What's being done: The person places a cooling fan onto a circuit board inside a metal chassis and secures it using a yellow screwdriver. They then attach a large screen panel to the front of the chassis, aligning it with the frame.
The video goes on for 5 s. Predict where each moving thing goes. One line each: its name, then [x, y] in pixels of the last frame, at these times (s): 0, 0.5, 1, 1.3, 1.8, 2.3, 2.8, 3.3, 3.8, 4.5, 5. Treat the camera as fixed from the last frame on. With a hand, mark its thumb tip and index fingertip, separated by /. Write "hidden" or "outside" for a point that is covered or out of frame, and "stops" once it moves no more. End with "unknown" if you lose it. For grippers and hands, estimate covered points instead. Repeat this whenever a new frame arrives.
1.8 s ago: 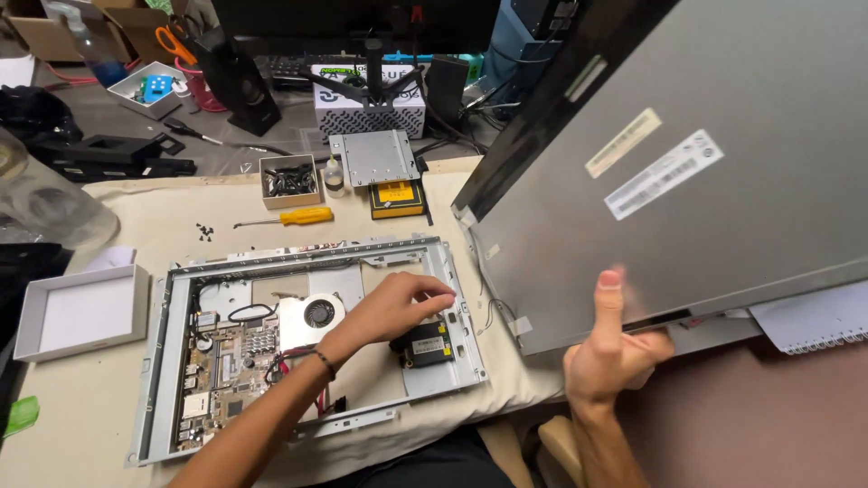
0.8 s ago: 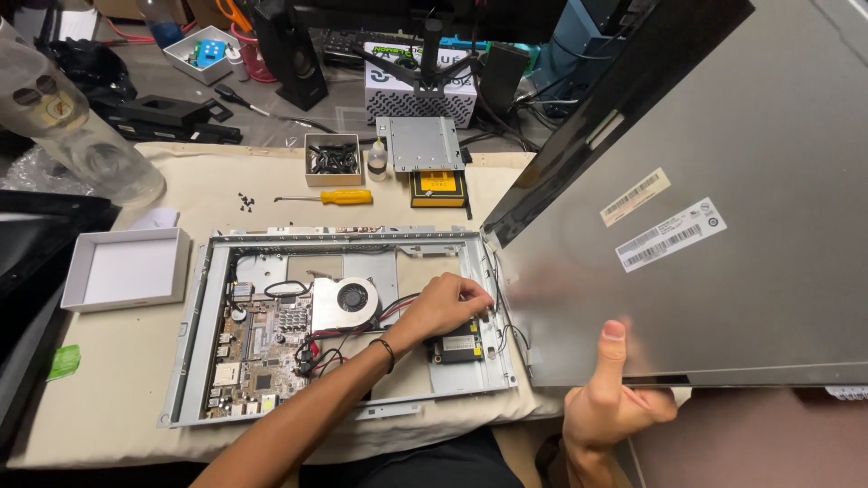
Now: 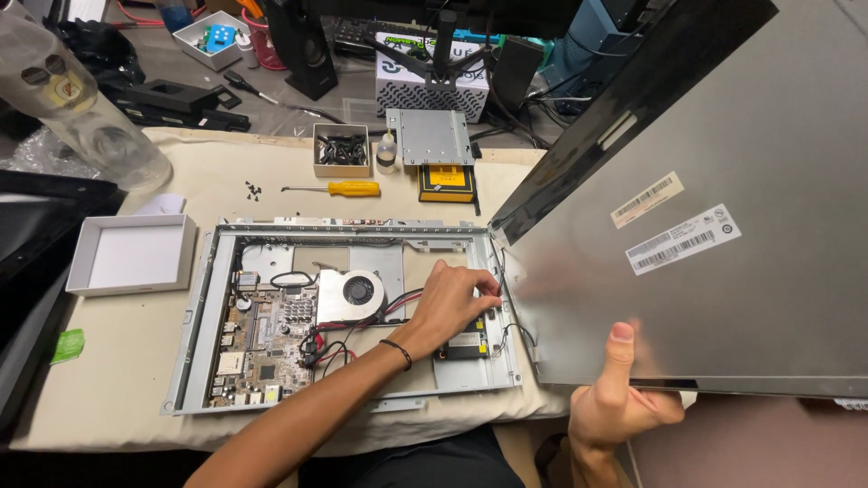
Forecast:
large LCD screen panel: [692, 224] [682, 232] [675, 228] [673, 227] [671, 229] [671, 229] [656, 222] [657, 231] [660, 238] [542, 230] [334, 308]
left hand: [506, 304]/[498, 296] [509, 337]/[492, 329] [505, 361]/[496, 348] [507, 350]/[499, 340] [504, 356]/[501, 324] [499, 324]/[486, 335] [477, 340]/[485, 348] [507, 346]/[498, 336] [492, 344]/[485, 357] [318, 219]/[361, 189] [213, 265]/[249, 196]
right hand: [622, 322]/[627, 329] [607, 328]/[622, 331] [610, 329]/[623, 331] [608, 327]/[621, 331] [607, 329]/[618, 333] [605, 331]/[615, 338] [587, 327]/[599, 333] [591, 334]/[610, 340] [594, 336]/[607, 343] [528, 346]/[530, 343] [441, 375]/[422, 340]

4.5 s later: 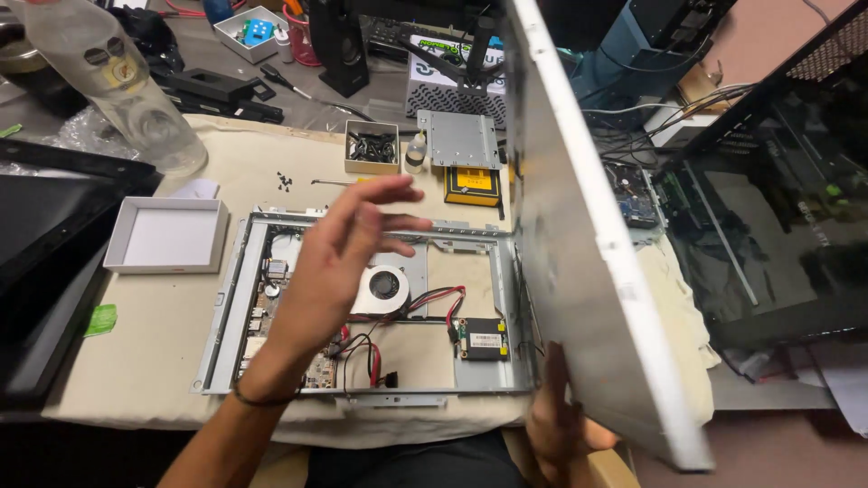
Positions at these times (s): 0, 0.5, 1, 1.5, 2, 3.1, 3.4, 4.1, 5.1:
large LCD screen panel: [576, 237] [380, 296] [368, 320] [371, 328] [377, 320] [368, 287] [371, 292] [381, 301] [384, 297]
left hand: [378, 209]/[412, 184] [278, 245]/[307, 183] [239, 278]/[255, 247] [243, 293]/[257, 276] [240, 295]/[235, 261] [239, 250]/[237, 210] [241, 258]/[237, 217] [246, 269]/[235, 231] [258, 250]/[241, 214]
right hand: [557, 350]/[558, 347] [476, 370]/[457, 336] [455, 402]/[417, 349] [454, 344]/[460, 315] [524, 314]/[531, 302] [522, 312]/[525, 295] [522, 314]/[526, 296] [495, 259]/[497, 239] [463, 219]/[471, 223]

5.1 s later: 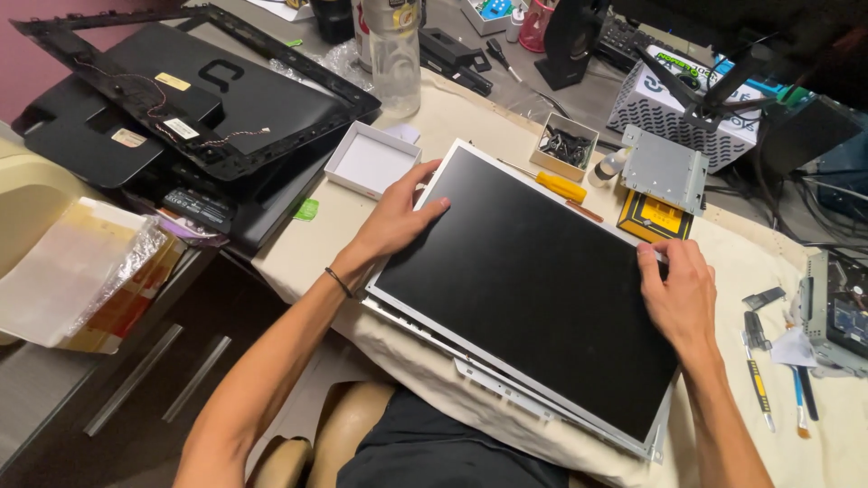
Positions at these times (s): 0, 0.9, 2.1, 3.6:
large LCD screen panel: [532, 289] [537, 272] [526, 286] [632, 239]
left hand: [446, 200]/[441, 163] [466, 177]/[463, 139] [447, 220]/[430, 162] [646, 130]/[652, 67]
right hand: [645, 247]/[648, 255] [661, 246]/[663, 258] [639, 244]/[647, 251] [563, 410]/[647, 313]

